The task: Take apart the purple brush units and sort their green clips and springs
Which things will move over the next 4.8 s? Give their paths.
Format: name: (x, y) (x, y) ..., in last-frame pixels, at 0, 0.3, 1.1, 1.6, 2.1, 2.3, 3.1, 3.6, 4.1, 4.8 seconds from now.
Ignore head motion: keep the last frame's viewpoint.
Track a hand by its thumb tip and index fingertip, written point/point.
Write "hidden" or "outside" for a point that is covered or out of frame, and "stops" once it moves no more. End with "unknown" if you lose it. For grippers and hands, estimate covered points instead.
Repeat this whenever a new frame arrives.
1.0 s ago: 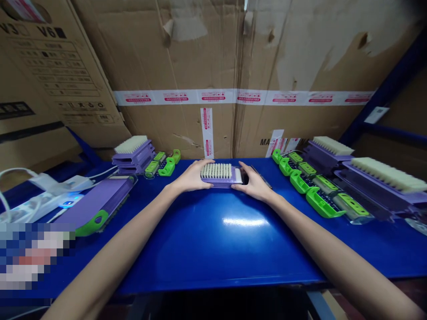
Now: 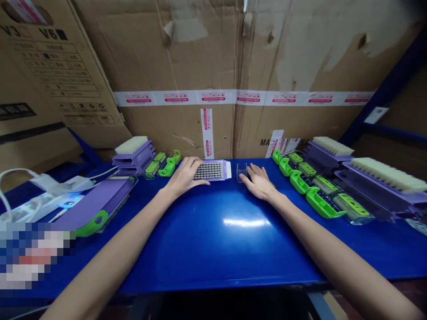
purple brush body: (209, 171) (210, 173) (210, 172) (209, 174) (208, 174) (208, 174) (205, 175) (200, 174) (207, 173) (213, 174)
white soap block: (228, 170) (227, 175) (226, 172) (226, 173) (225, 173) (224, 173) (229, 164) (248, 160) (237, 168) hidden
green U-shaped clip: hidden hidden (191, 164) (189, 164) (189, 166) (188, 164) (190, 166) (189, 166) (193, 168) (198, 171)
left hand: (208, 182)/(204, 165) (201, 180)/(205, 168) (229, 167)/(227, 162) (228, 167)/(228, 163) (229, 167)/(228, 162) (229, 166)/(227, 162) (232, 157)/(231, 154) (232, 163)/(227, 159) (214, 178)/(207, 165) (211, 186)/(203, 165)
right hand: (240, 175)/(246, 168) (255, 170)/(258, 167) (245, 173)/(239, 168) (244, 176)/(236, 170) (240, 180)/(232, 169) (241, 180)/(235, 167) (247, 167)/(249, 158) (246, 165)/(249, 157) (237, 175)/(239, 169) (235, 174)/(239, 159)

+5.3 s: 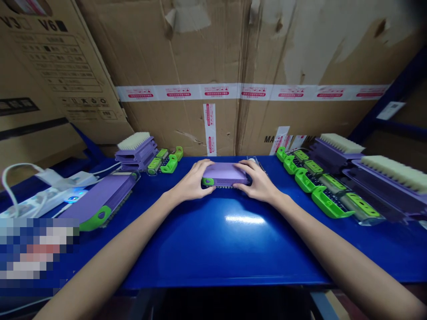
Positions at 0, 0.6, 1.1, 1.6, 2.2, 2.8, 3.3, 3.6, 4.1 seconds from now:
purple brush body: (225, 175) (226, 172) (226, 172) (228, 171) (229, 164) (229, 164) (228, 156) stops
green U-shaped clip: (207, 181) (199, 174) (195, 174) (193, 170) stops
metal spring: hidden hidden hidden hidden (193, 155) (199, 157) (214, 161) (219, 164) (223, 166)
flat green pusher plate: hidden hidden hidden hidden (230, 154) (227, 156) (236, 164) (241, 163) (243, 161)
left hand: (215, 187)/(216, 164) (210, 186)/(208, 160) (203, 179)/(203, 167) (183, 151)/(184, 155) (192, 148)/(195, 156) (190, 148)/(193, 157) (200, 153)/(202, 162) (204, 156)/(207, 164) (215, 170)/(213, 163)
right hand: (233, 185)/(232, 164) (235, 185)/(234, 161) (236, 182)/(237, 163) (235, 181)/(239, 161) (229, 176)/(241, 160) (230, 183)/(230, 173) (236, 177)/(236, 157) (239, 172)/(239, 154) (240, 167)/(243, 154)

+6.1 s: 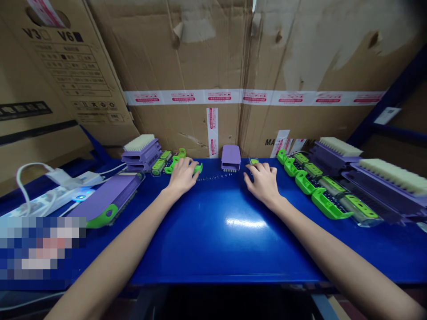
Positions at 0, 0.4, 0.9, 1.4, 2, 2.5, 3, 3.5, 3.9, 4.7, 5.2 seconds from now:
clear plastic cap: (254, 165) (254, 165) (254, 166) (253, 166) (252, 156) (206, 182) (156, 183) (154, 177) stops
green U-shaped clip: (196, 169) (195, 169) (195, 166) (200, 168) (200, 169) (199, 170) (199, 170) (199, 170) (199, 170) (173, 178) (171, 178)
flat green pusher plate: (254, 162) (254, 161) (255, 162) (254, 163) (253, 152) (205, 180) (155, 181) (152, 174) stops
left hand: (198, 171)/(198, 165) (194, 172)/(195, 167) (197, 174)/(196, 170) (198, 176)/(199, 173) (211, 170)/(211, 159) (203, 187)/(207, 175) (159, 184)/(152, 184) (155, 179)/(149, 182) (179, 176)/(175, 169) (163, 188)/(167, 188) (165, 187)/(167, 185)
right hand: (245, 173)/(246, 167) (245, 174)/(244, 168) (250, 172)/(252, 166) (253, 171)/(255, 163) (259, 163)/(254, 155) (231, 188)/(222, 178) (232, 186)/(224, 180) (232, 186)/(224, 180) (232, 186)/(225, 179) (233, 188)/(227, 175) (233, 188)/(228, 175)

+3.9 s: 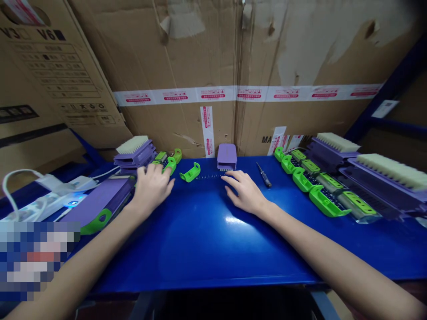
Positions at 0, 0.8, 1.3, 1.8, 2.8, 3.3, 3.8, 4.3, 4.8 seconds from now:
green U-shaped clip: (190, 173) (166, 181) (164, 181) (166, 181) (163, 183) stops
metal spring: (209, 177) (209, 177) (209, 177) (209, 177) (153, 175) (146, 192) stops
left hand: (173, 178)/(170, 171) (157, 191)/(162, 191) (160, 189)/(162, 187) (163, 192)/(164, 186) (158, 174)/(157, 171) (143, 192)/(140, 193) (151, 191)/(148, 191) (139, 195)/(130, 188) (118, 195)/(91, 191)

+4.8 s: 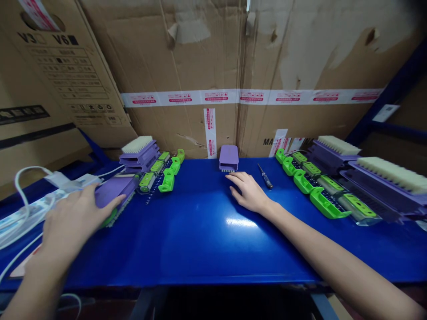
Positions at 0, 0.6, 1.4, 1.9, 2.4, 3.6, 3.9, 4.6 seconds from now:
purple brush body: (107, 197) (109, 197) (109, 196) (106, 199) (109, 176) (226, 177) (226, 177) (230, 183)
clear plastic cap: (127, 178) (127, 178) (127, 177) (125, 180) (128, 155) (247, 177) (247, 177) (253, 181)
left hand: (125, 192)/(99, 188) (126, 191)/(101, 187) (126, 193)/(100, 188) (121, 195)/(95, 191) (129, 189)/(86, 160) (218, 187)/(225, 167) (219, 188)/(225, 168) (237, 175)/(231, 166)
right hand: (232, 187)/(224, 177) (232, 187)/(225, 177) (232, 189)/(225, 179) (232, 191)/(225, 182) (232, 190)/(226, 181) (254, 163)/(241, 162) (253, 163)/(241, 162) (247, 168)/(241, 171)

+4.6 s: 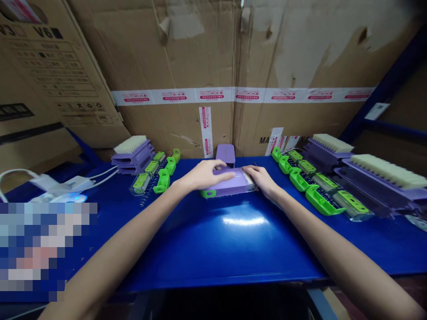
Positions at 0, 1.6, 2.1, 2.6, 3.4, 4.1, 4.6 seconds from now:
purple brush body: (225, 155) hidden hidden hidden (108, 188) stops
purple brush body: (227, 183) (224, 184) (224, 184) (224, 183) (229, 180) (222, 174) (217, 176)
clear plastic cap: (250, 180) (250, 180) (249, 180) (250, 179) (248, 180) (241, 174) (236, 176)
right hand: (243, 167)/(238, 171) (242, 168)/(243, 176) (242, 168)/(243, 176) (242, 168)/(243, 176) (239, 167)/(236, 170) (236, 164)/(235, 164) (225, 188)/(226, 158)

